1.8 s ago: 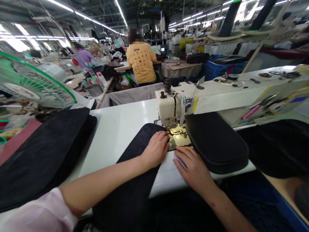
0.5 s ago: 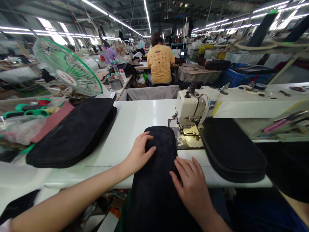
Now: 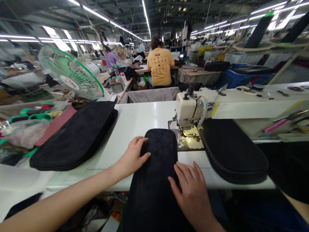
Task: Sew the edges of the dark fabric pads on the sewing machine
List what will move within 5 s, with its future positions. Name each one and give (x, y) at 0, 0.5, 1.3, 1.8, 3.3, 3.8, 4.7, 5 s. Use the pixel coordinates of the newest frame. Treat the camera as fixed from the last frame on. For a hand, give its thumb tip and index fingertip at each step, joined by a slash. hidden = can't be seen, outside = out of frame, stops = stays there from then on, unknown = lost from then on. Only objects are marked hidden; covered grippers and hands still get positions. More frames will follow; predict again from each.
black padded fabric panel: (154, 179) (143, 172) (144, 165) (159, 176) (69, 136) (74, 139) (73, 132) (73, 132)
smooth black rounded panel: (234, 146) (234, 146) (234, 146) (234, 146) (234, 146) (234, 146) (233, 162) (194, 189)
left hand: (151, 152)/(150, 141) (182, 153)/(185, 140) (178, 147)/(186, 142) (184, 144)/(183, 137) (72, 114)/(69, 114) (105, 125)/(95, 114) (198, 153)/(195, 152) (187, 169)/(185, 163)
right hand: (173, 177)/(171, 168) (178, 175)/(178, 170) (186, 167)/(185, 160) (187, 167)/(185, 160) unknown

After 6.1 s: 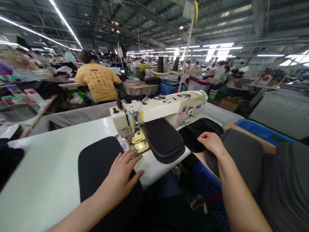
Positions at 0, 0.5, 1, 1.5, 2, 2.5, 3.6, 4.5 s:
black suede-like fabric piece: (199, 132) (171, 168) (160, 181) (98, 204) (107, 193) (115, 183) (118, 179) (116, 179)
right hand: (200, 138)/(200, 141) (186, 201)/(181, 209) (175, 182)/(180, 161) (127, 214)/(124, 209) (122, 211)/(123, 201) (138, 210)/(140, 215) (144, 193)/(148, 204) (143, 199)/(146, 201)

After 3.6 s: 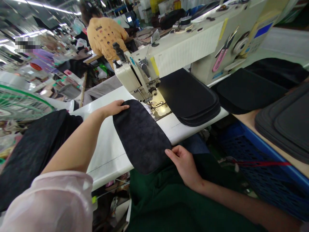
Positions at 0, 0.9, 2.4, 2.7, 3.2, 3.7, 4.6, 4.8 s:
black suede-like fabric piece: (141, 137) (140, 136) (138, 145) (138, 145) (145, 152) (145, 150) (139, 132) (136, 124)
left hand: (132, 107)/(127, 109) (131, 106)/(128, 109) (125, 112)/(126, 111) (125, 112)/(127, 110) (141, 115)/(145, 112) (145, 114)/(149, 110) (160, 140)/(163, 129) (156, 132)/(158, 122)
right hand: (166, 149)/(171, 156) (166, 153)/(169, 155) (166, 159)/(160, 162) (166, 159)/(159, 162) (175, 173)/(169, 175) (175, 173)/(167, 176) (170, 151)/(162, 154) (164, 140)/(157, 144)

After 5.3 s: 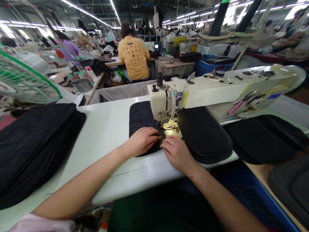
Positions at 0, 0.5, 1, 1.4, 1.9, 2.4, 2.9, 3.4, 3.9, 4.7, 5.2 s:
black suede-like fabric piece: (144, 126) (142, 120) (139, 118) (129, 127) (121, 147) (122, 141) (123, 131) (121, 147) (137, 174) (154, 163) (154, 176)
left hand: (158, 142)/(161, 140) (153, 144)/(161, 143) (153, 137)/(161, 136) (159, 138)/(163, 134) (164, 136)/(164, 134) (157, 150)/(166, 148) (155, 136)/(162, 134) (156, 137)/(163, 135) (163, 138)/(163, 134) (146, 204)/(148, 207) (157, 216)/(156, 215)
right hand: (163, 146)/(160, 150) (162, 146)/(157, 143) (167, 154)/(162, 148) (166, 155)/(163, 148) (167, 155)/(164, 147) (168, 155)/(165, 148) (168, 154)/(166, 148) (168, 154)/(166, 147) (169, 154)/(166, 148) (174, 200)/(177, 187) (175, 224)/(172, 210)

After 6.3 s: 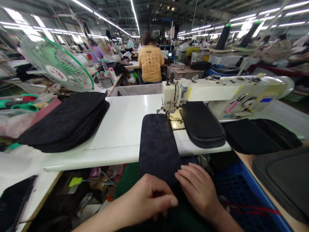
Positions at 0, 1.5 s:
black suede-like fabric piece: (159, 148) (154, 117)
left hand: (175, 189)/(174, 197) (165, 138)/(169, 138)
right hand: (184, 181)/(174, 177) (170, 140)/(166, 136)

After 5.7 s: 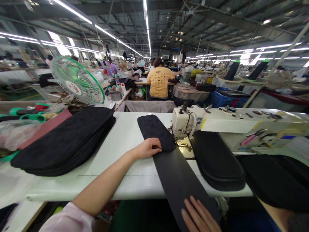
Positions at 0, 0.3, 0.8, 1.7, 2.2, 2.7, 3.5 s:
black suede-like fabric piece: (156, 132) (156, 132) (156, 134) (157, 134) (158, 131) (153, 134) (146, 143)
gray foam insert: (181, 184) (172, 162) (163, 156) hidden hidden hidden hidden
left hand: (162, 150)/(160, 152) (162, 150)/(159, 152) (163, 149)/(160, 152) (163, 139)/(166, 137) (167, 151)/(176, 152) (170, 151)/(179, 150) (171, 161)/(180, 161)
right hand: (192, 222)/(180, 208) (180, 179)/(165, 171) (176, 160)/(170, 159) (183, 162)/(182, 165) stops

